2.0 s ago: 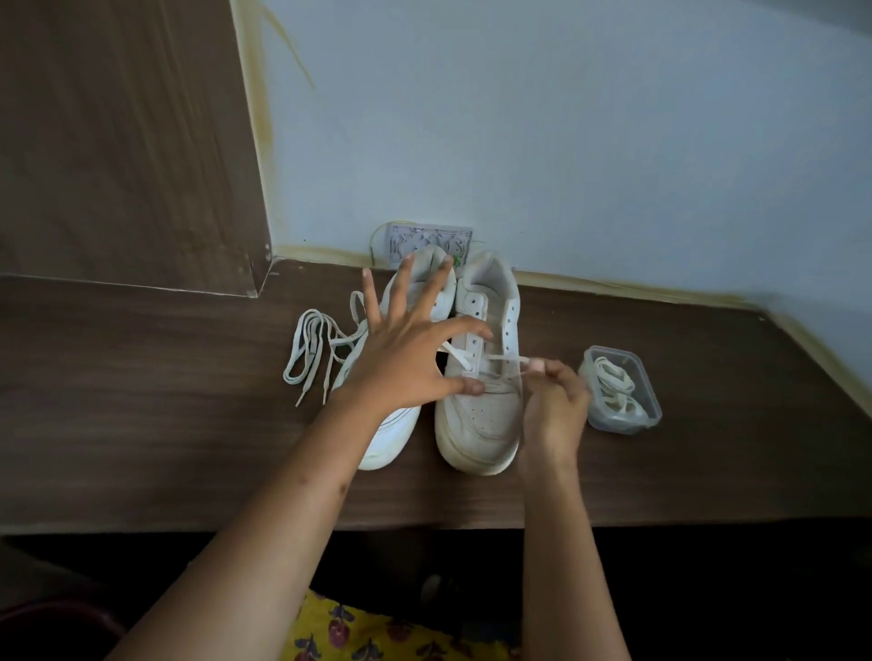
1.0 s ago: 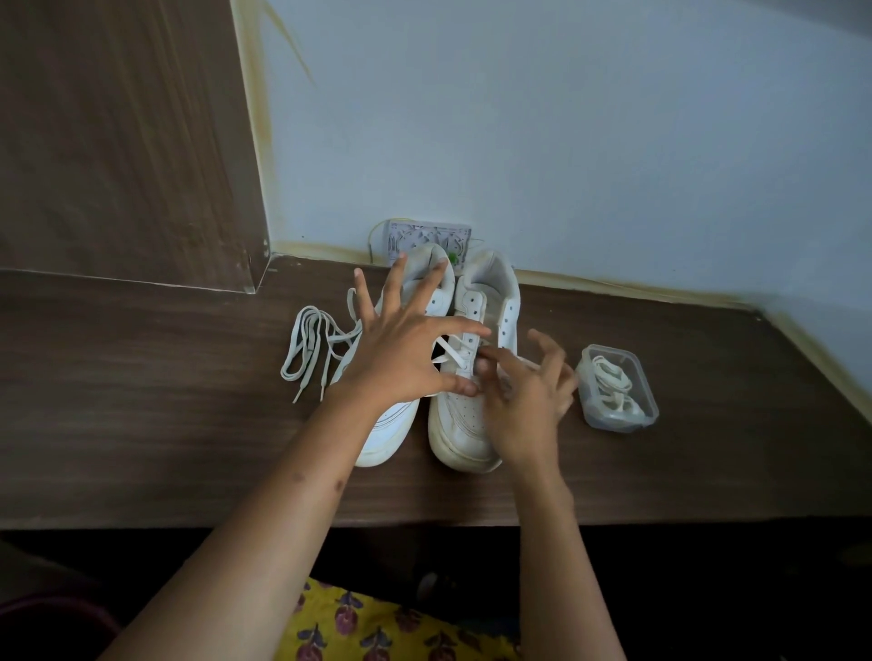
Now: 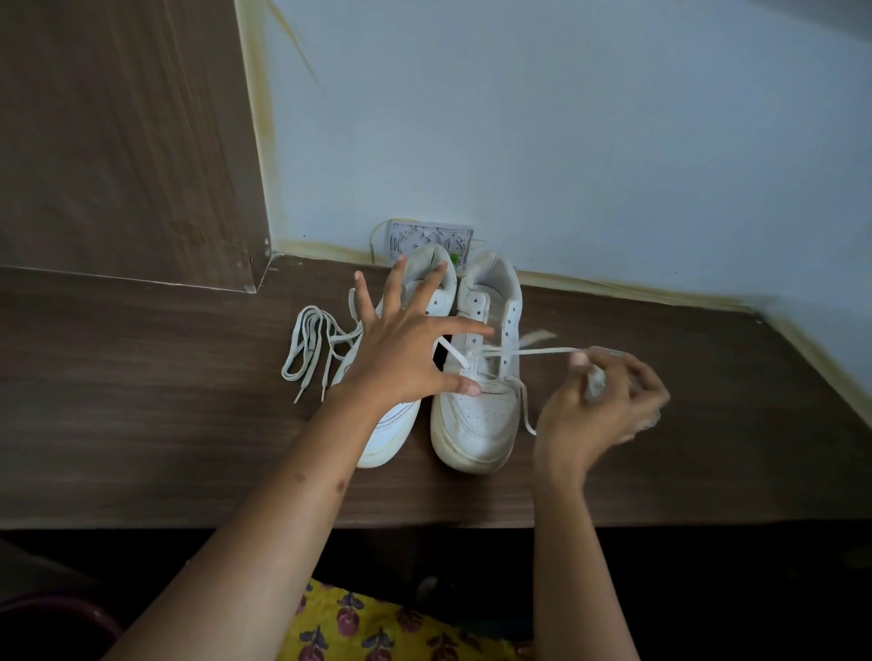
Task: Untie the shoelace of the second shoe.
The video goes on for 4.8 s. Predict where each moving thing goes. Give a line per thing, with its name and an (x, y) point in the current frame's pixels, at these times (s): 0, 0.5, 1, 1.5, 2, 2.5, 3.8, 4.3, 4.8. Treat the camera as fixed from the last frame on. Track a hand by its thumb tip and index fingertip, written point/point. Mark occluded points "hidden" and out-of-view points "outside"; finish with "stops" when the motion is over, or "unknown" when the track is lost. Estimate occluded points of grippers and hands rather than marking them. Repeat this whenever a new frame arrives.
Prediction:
old white shoelace: (525, 352) (494, 360) (529, 359) (524, 360) (487, 364) (521, 401) (558, 385) (552, 381) (615, 411)
right hand: (574, 355)/(576, 354) (490, 364)/(500, 350) (582, 361)/(587, 372) (585, 371)/(586, 369) (492, 367)/(490, 357) (529, 363)/(543, 360) (632, 385)/(641, 388) (593, 378)/(597, 380) (506, 377)/(513, 389)

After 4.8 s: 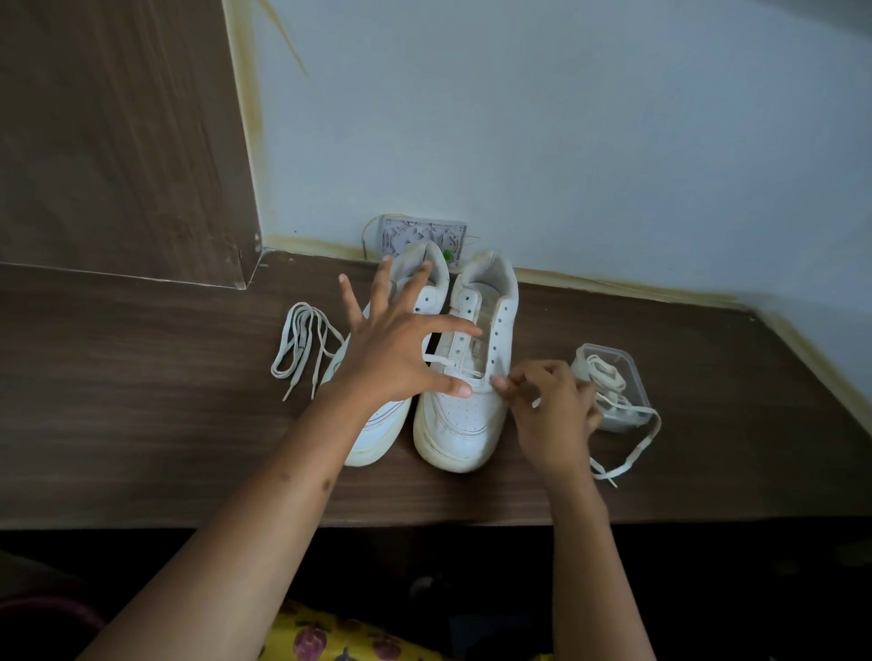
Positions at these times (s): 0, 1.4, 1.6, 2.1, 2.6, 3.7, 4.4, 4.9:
white sneaker: (469, 364) (471, 364) (468, 365) (475, 397) stops
old white shoelace: (606, 409) (542, 400) (574, 434) (555, 434) (579, 431) hidden hidden (496, 278)
left hand: (476, 387)/(477, 324) (476, 384)/(478, 324) (472, 383)/(476, 324) (565, 368)/(556, 378) (551, 358)/(541, 354) unknown
right hand: (498, 374)/(505, 387) (558, 400)/(564, 410) (627, 415)/(632, 431) (566, 401)/(578, 401) (602, 475)/(607, 476) unknown

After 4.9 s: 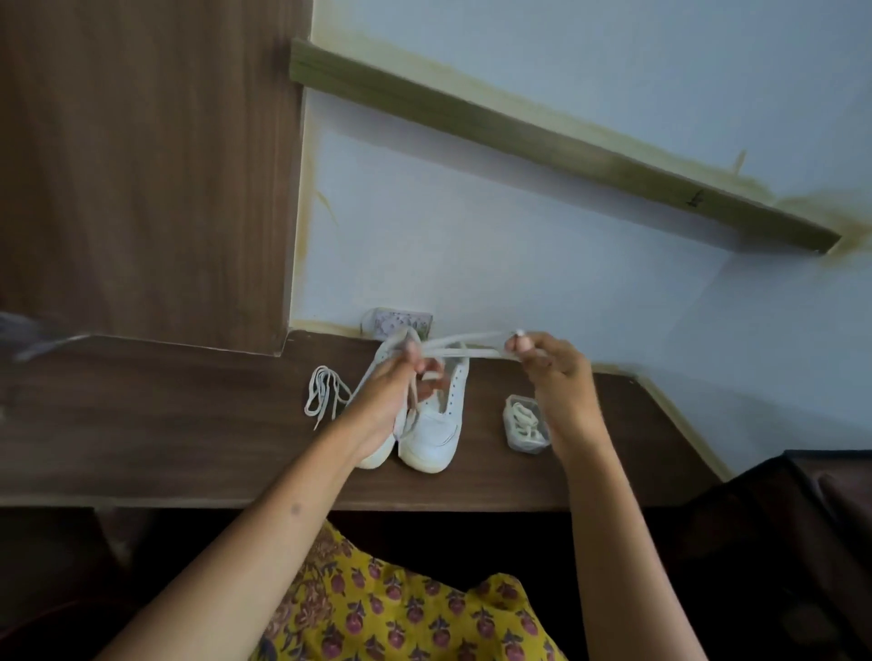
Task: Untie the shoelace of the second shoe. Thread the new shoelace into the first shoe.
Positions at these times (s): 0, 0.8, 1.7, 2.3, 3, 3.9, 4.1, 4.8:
white sneaker: (380, 375) (380, 375) (415, 397) (422, 413) (425, 430) (425, 430) (425, 430) (425, 416)
white sneaker: (437, 413) (437, 394) (461, 409) (467, 397) stops
old white shoelace: (450, 350) (319, 376) (303, 399) stops
new white shoelace: (523, 420) (523, 420) (523, 420) (521, 421) (500, 389) (490, 414) (517, 446) (516, 448)
left hand: (416, 339)/(441, 359) (335, 390)/(317, 380) (427, 409)/(396, 387) (421, 394)/(403, 381) (445, 386)/(450, 382) (426, 391)/(449, 381) (445, 393)/(457, 381) (430, 421)/(429, 419)
right hand: (517, 338)/(503, 348) (407, 438)/(423, 406) (440, 462)/(468, 439) (527, 413)/(530, 409) (494, 391)/(487, 391) (517, 414)/(544, 387) (449, 405)/(448, 394) (444, 431)/(441, 428)

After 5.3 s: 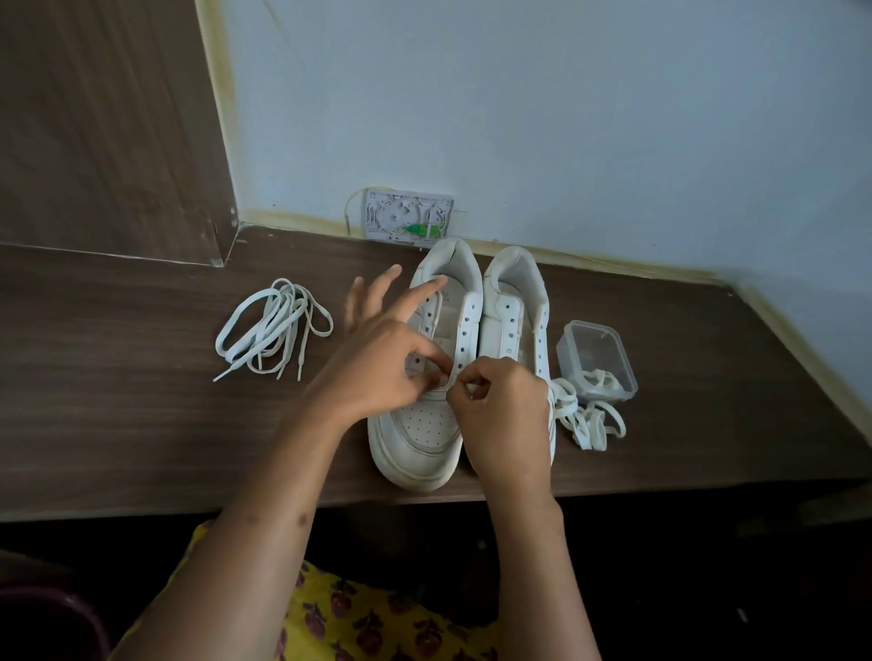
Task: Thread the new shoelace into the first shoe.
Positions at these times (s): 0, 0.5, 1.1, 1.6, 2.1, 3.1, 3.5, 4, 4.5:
white sneaker: (436, 368) (434, 371) (428, 369) (413, 362) (417, 365) (423, 356) stops
new white shoelace: (583, 416) (584, 414) (576, 413) (564, 408) (569, 409) (578, 411) (580, 412) (564, 420) (459, 389)
left hand: (443, 379)/(456, 372) (440, 378)/(455, 372) (444, 380)/(448, 376) (408, 314)/(413, 311) (413, 364)/(437, 337) (422, 394)/(425, 347) (414, 362)/(410, 364) (308, 286)/(297, 267) (295, 280)/(292, 281)
right hand: (464, 386)/(457, 392) (452, 385)/(459, 360) (446, 374)/(474, 360) (431, 378)/(451, 347) (453, 360)/(444, 352) (424, 368)/(415, 363) (418, 410)/(465, 399) (431, 420)/(432, 411) (388, 434)/(430, 382)

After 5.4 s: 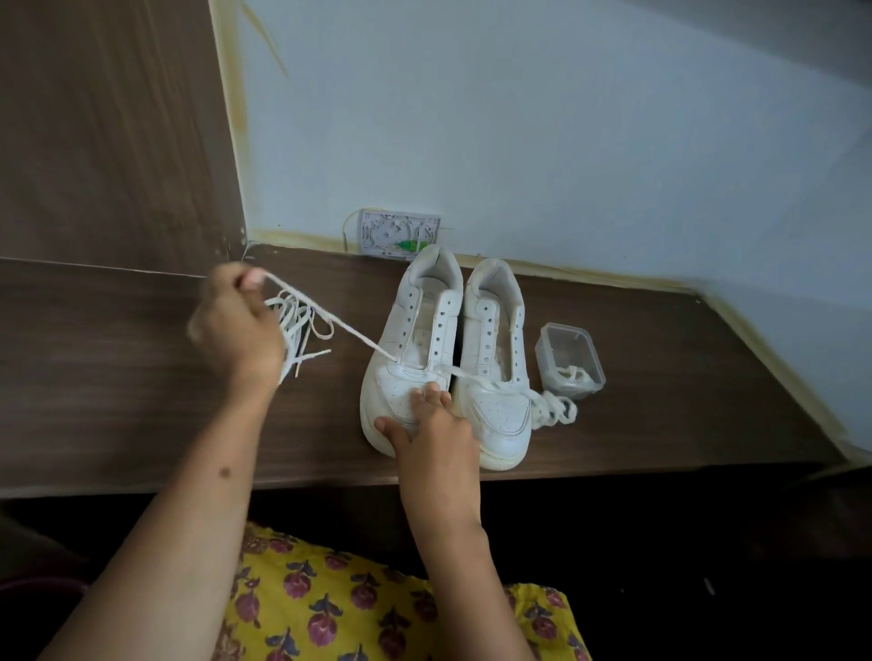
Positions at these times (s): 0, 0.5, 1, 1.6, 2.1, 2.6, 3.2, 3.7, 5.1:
new white shoelace: (443, 371) (463, 376) (442, 375) (422, 370) (412, 362) (434, 359) (310, 27) hidden hidden
left hand: (245, 280)/(250, 275) (399, 356)/(391, 351) (348, 335)/(341, 290) (384, 335)/(380, 350) (373, 311)/(351, 353) (343, 119)/(348, 177) unknown
right hand: (384, 411)/(414, 374) (386, 408)/(413, 375) (392, 402)/(418, 388) (451, 370)/(450, 388) (461, 350)/(467, 397) (595, 154)/(560, 212) unknown

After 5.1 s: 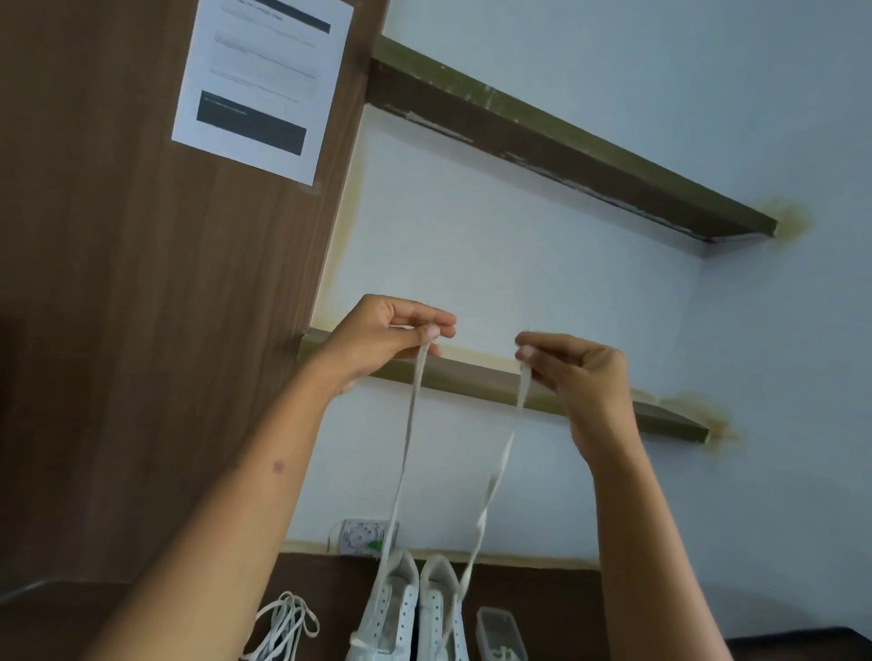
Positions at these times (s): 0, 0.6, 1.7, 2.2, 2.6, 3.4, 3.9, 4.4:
new white shoelace: (401, 491) (376, 659) outside outside (370, 642) (364, 629) (369, 625) (371, 622)
left hand: (433, 333)/(448, 323) (360, 577)/(367, 578) (369, 638)/(376, 622) (371, 638)/(377, 627) (341, 591)/(347, 588) (300, 577)/(296, 567) (305, 570)/(303, 570) (326, 570)/(326, 575)
right hand: (525, 357)/(521, 343) (451, 565)/(443, 558) (391, 649)/(407, 612) (386, 643)/(399, 617) outside outside outside outside

